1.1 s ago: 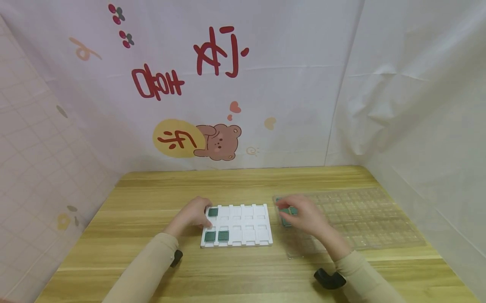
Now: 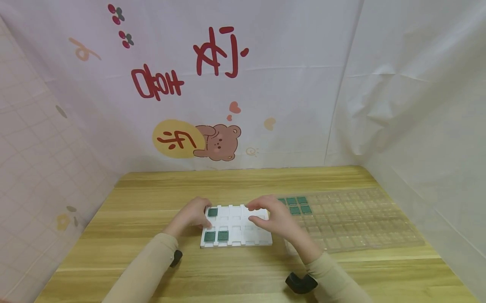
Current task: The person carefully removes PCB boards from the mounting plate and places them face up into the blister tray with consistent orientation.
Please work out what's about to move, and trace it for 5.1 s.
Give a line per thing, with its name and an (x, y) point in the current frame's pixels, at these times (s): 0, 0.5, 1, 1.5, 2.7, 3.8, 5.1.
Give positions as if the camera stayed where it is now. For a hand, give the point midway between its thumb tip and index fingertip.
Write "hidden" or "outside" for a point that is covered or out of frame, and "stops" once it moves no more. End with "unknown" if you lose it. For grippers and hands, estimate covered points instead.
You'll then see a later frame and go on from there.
small green square PCB: (223, 236) (223, 236) (223, 236) (223, 236) (223, 236) (224, 232) (260, 217)
right hand: (249, 214) (236, 220) (227, 230) (222, 236) (223, 238) (223, 234) (260, 218)

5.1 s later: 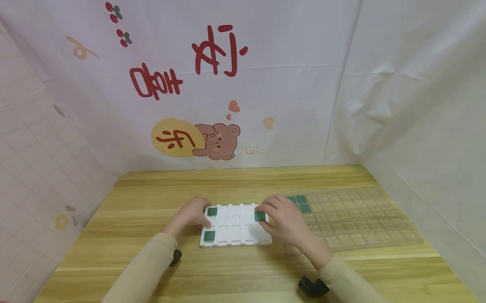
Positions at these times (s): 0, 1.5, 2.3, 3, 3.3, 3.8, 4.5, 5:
small green square PCB: (260, 216) (297, 216) stops
right hand: (259, 218) (297, 219) (299, 220) (299, 221) (299, 222) (298, 221) (294, 214) (285, 211)

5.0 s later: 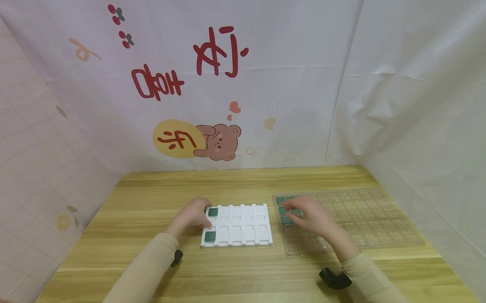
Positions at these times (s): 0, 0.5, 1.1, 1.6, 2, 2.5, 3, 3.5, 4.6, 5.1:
right hand: (285, 212) (270, 207) (249, 209) (235, 216) (226, 224) (216, 231) (210, 237) stops

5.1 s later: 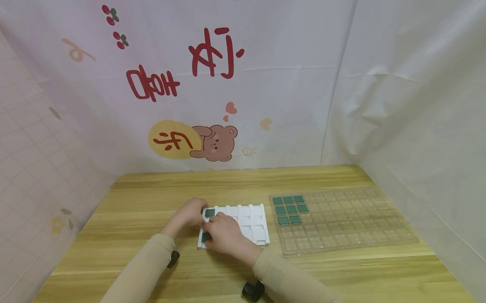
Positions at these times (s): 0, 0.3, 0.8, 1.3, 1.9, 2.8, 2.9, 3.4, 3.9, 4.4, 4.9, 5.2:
small green square PCB: (207, 237) (207, 236) (208, 235) (212, 230) (217, 224) (233, 217) (235, 217) (245, 217) (254, 217) (265, 215) (280, 214) (291, 212)
right hand: (207, 240) (207, 240) (206, 238) (211, 233) (215, 227) (231, 221) (233, 221) (243, 221) (253, 220) (265, 218) (279, 216) (291, 214)

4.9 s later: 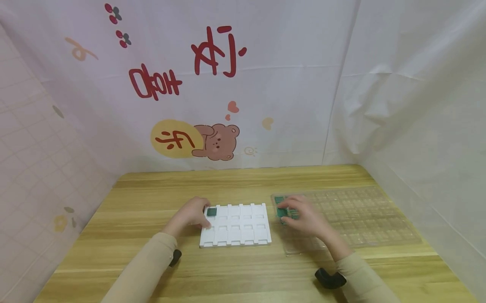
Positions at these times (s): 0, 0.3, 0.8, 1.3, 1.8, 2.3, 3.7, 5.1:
small green square PCB: (283, 213) (293, 211) (303, 212) (308, 213) stops
right hand: (281, 215) (293, 214) (303, 215) (309, 215) (310, 217) (310, 219) (312, 215) (280, 207)

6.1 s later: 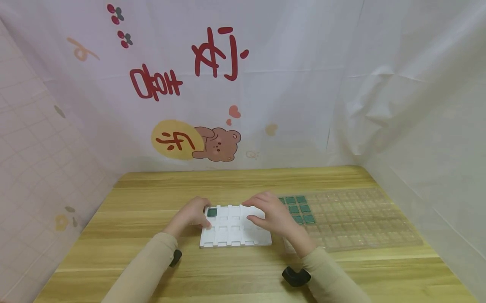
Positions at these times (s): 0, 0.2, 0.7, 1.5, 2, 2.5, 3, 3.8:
right hand: (246, 213) (236, 213) (224, 210) (212, 209) (208, 211) stops

